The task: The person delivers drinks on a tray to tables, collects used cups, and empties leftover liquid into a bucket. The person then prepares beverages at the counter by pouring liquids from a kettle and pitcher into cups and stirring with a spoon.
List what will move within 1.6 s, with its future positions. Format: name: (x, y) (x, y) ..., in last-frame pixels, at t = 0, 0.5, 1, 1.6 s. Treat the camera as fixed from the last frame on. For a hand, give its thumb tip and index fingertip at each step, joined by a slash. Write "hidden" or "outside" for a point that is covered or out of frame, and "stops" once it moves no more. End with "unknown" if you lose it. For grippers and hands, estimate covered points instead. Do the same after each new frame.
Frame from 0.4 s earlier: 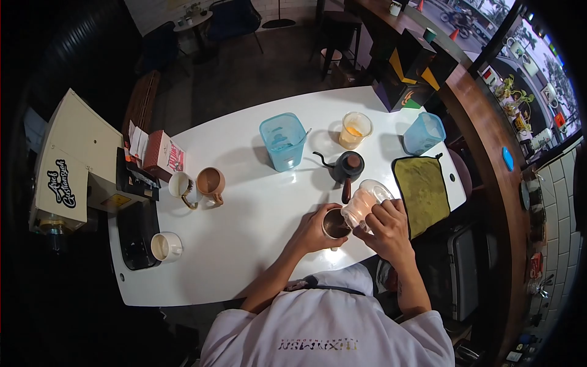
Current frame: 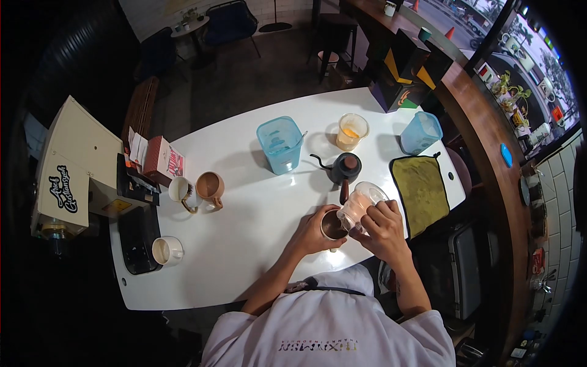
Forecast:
mug with dark drink: (334, 227) (336, 226) (323, 220) (296, 204)
clear glass pitcher with pink liquid: (361, 206) (370, 213) (379, 222) (371, 226)
left hand: (346, 240)/(338, 209) (345, 241)/(339, 208) (335, 234)/(328, 203) (310, 215)/(300, 188)
right hand: (354, 234)/(366, 226) (377, 218)/(390, 220) (393, 219)/(400, 227) (387, 224)/(393, 235)

